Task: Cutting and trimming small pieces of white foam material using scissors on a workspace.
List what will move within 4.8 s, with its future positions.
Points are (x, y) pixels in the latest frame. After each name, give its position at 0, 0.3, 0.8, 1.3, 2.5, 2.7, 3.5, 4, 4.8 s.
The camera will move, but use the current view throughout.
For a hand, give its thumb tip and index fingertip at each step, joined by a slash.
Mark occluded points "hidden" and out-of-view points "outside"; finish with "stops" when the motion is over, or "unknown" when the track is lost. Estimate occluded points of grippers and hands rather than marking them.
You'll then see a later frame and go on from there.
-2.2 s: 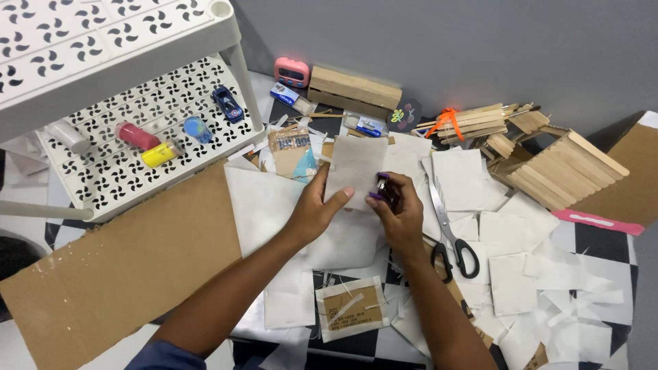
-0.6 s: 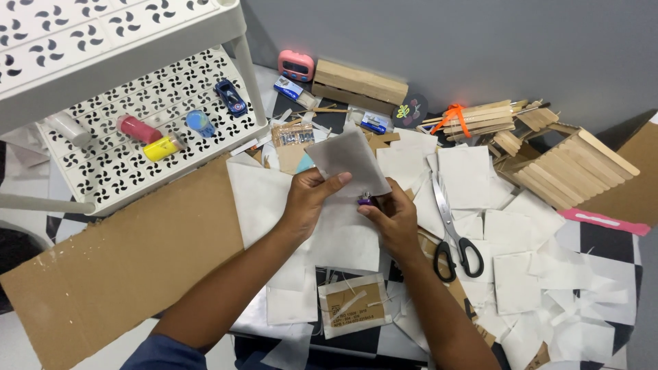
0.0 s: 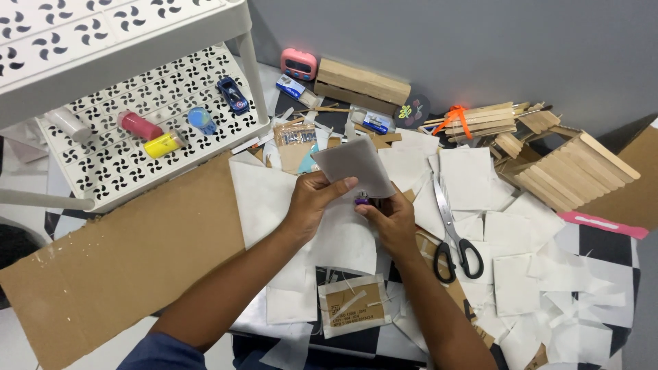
white foam-covered cardboard rectangle: (354, 169) (354, 168) (354, 169) (355, 169) (363, 155) (358, 149) (373, 171) stops
small purple stapler: (363, 199) (363, 198) (363, 199) (365, 197) (380, 186) (383, 184) (379, 193) (377, 195) (375, 190)
left hand: (352, 182)/(354, 173) (353, 180)/(355, 172) (354, 180)/(355, 172) (353, 179)/(355, 172) (364, 182)/(354, 164) (344, 176)/(337, 166) (362, 186)/(356, 172) stops
right hand: (357, 209)/(366, 185) (357, 210)/(365, 186) (357, 209)/(366, 187) (361, 204)/(367, 187) (373, 202)/(382, 177) (381, 194)/(383, 172) (372, 198)/(379, 184) (369, 200)/(376, 190) (371, 192)/(375, 185)

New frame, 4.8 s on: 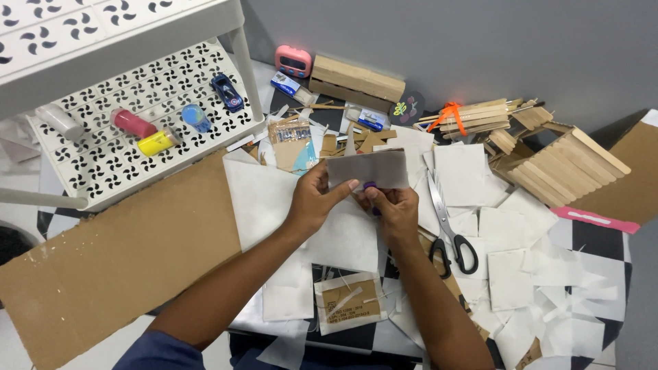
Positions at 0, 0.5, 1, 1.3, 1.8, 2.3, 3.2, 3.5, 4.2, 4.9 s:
white foam-covered cardboard rectangle: (367, 170) (349, 166) (334, 144) (342, 147) (354, 156) (355, 156) (353, 151) (351, 151) (352, 152) (357, 158)
small purple stapler: (370, 187) (376, 188) (380, 179) (377, 185) (371, 189) (371, 188) (385, 186) (386, 185) (386, 183) (356, 196)
left hand: (356, 182)/(349, 169) (333, 175)/(330, 162) (341, 167)/(335, 153) (349, 175)/(339, 150) (353, 181)/(346, 160) (353, 182)/(347, 162) (348, 172)/(344, 169) (341, 172)/(339, 170) (342, 172)/(341, 168) (352, 179)/(348, 172)
right hand: (366, 189)/(370, 182) (371, 199)/(374, 175) (377, 191)/(379, 168) (376, 191)/(374, 172) (368, 195)/(374, 168) (368, 194)/(369, 178) (383, 191)/(387, 170) (385, 191)/(387, 170) (387, 187)/(389, 169) (353, 205)/(363, 176)

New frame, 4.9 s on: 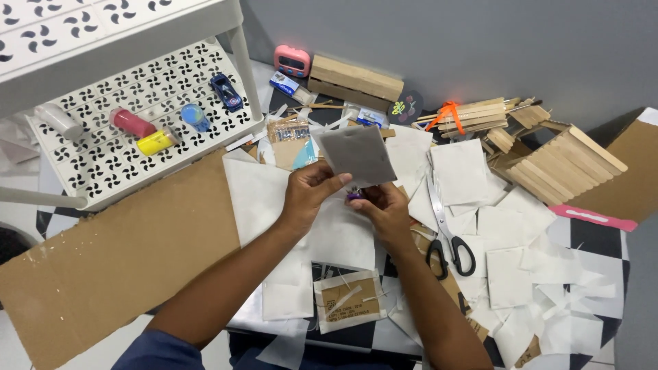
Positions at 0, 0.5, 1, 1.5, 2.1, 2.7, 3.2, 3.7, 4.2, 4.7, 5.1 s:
white foam-covered cardboard rectangle: (356, 156) (358, 158) (354, 157) (316, 138) (371, 170) (316, 143) (327, 149) (339, 159) (339, 158) (342, 163) (352, 157)
small purple stapler: (355, 194) (352, 194) (353, 192) (358, 195) (375, 206) (352, 197) (388, 173) (371, 187) (369, 188) (375, 185) (374, 187)
left hand: (351, 177)/(348, 170) (351, 178)/(349, 171) (344, 170)/(343, 158) (321, 155)/(314, 138) (360, 190)/(355, 173) (332, 170)/(327, 160) (340, 176)/(332, 165) (350, 185)/(343, 174) (350, 184)/(345, 171) (352, 184)/(349, 172) (342, 167)/(338, 152)
right hand: (352, 204)/(362, 175) (349, 202)/(357, 181) (348, 193)/(354, 197) (339, 205)/(356, 176) (405, 173)/(407, 160) (339, 203)/(349, 177) (391, 184)/(389, 161) (370, 191)/(376, 163) (370, 192)/(371, 170) (374, 186)/(375, 172) (373, 188)/(377, 166)

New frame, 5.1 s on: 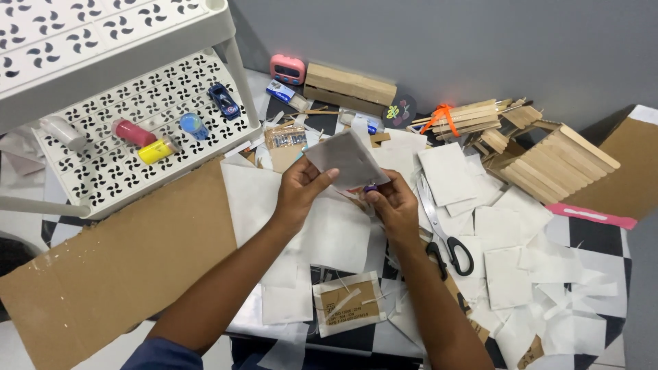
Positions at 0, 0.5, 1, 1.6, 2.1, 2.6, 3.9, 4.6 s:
white foam-covered cardboard rectangle: (347, 160) (347, 162) (347, 162) (328, 141) (326, 142) (325, 151) (284, 40) (320, 54)
small purple stapler: (370, 189) (349, 198) (348, 198) (349, 197) (345, 219) stops
black-handled scissors: (437, 226) (437, 226) (437, 226) (437, 226) (437, 226) (436, 239) (362, 132) (379, 124)
left hand: (337, 170)/(334, 156) (335, 172)/(331, 159) (332, 175)/(329, 165) (316, 156)/(314, 143) (316, 159)/(310, 144) (327, 171)/(311, 148) (312, 70)/(287, 32) (344, 91)/(332, 60)
right hand: (368, 190)/(372, 169) (343, 206)/(352, 187) (343, 201)/(352, 193) (333, 208)/(341, 184) (385, 222)/(392, 214) (426, 264)/(451, 240) (349, 213)/(342, 127) (351, 200)/(357, 120)

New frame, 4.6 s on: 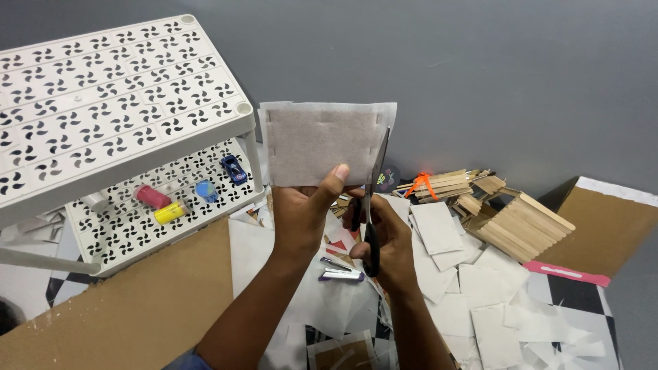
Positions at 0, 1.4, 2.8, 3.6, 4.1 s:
white foam-covered cardboard rectangle: (325, 144) (350, 157) (361, 146) (323, 127) (326, 128)
black-handled scissors: (370, 195) (425, 201) (458, 198) (373, 224) (371, 228)
left hand: (343, 171)/(333, 148) (366, 184)/(360, 162) (384, 188)/(360, 168) (352, 169)/(329, 145) (356, 177)/(337, 153)
right hand: (349, 257)/(352, 189) (362, 241)/(359, 213) (378, 228)/(400, 182) (351, 267)/(349, 195) (357, 273)/(344, 198)

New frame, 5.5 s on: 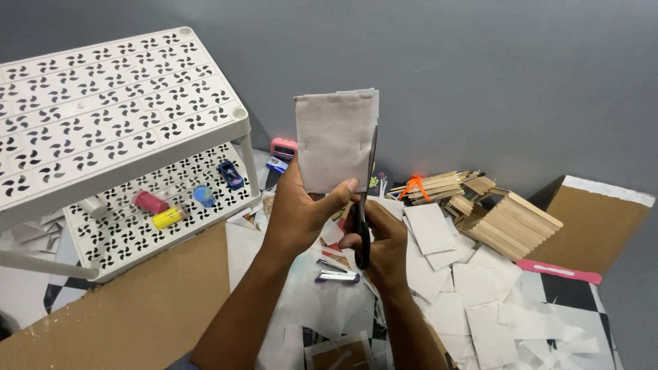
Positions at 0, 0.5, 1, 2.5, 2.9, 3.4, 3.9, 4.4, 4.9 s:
white foam-covered cardboard rectangle: (335, 142) (347, 149) (363, 160) (391, 185) (364, 189) (390, 180) (363, 168) (291, 145) (306, 149)
black-handled scissors: (365, 192) (373, 190) (386, 193) (429, 182) (473, 190) (473, 188) (449, 192) (358, 197) (362, 197)
left hand: (359, 183)/(340, 158) (371, 193)/(349, 162) (377, 201)/(359, 179) (386, 231)/(381, 196) (354, 238)/(357, 202) (363, 204)/(360, 176) (393, 197)/(378, 177) (338, 167)/(305, 140) (349, 173)/(323, 146)
right hand: (338, 243)/(346, 203) (345, 238)/(354, 215) (352, 239)/(363, 204) (396, 230)/(403, 197) (422, 206)/(440, 180) (425, 203)/(439, 180) (402, 205)/(421, 177) (332, 267)/(344, 194) (336, 263)/(344, 194)

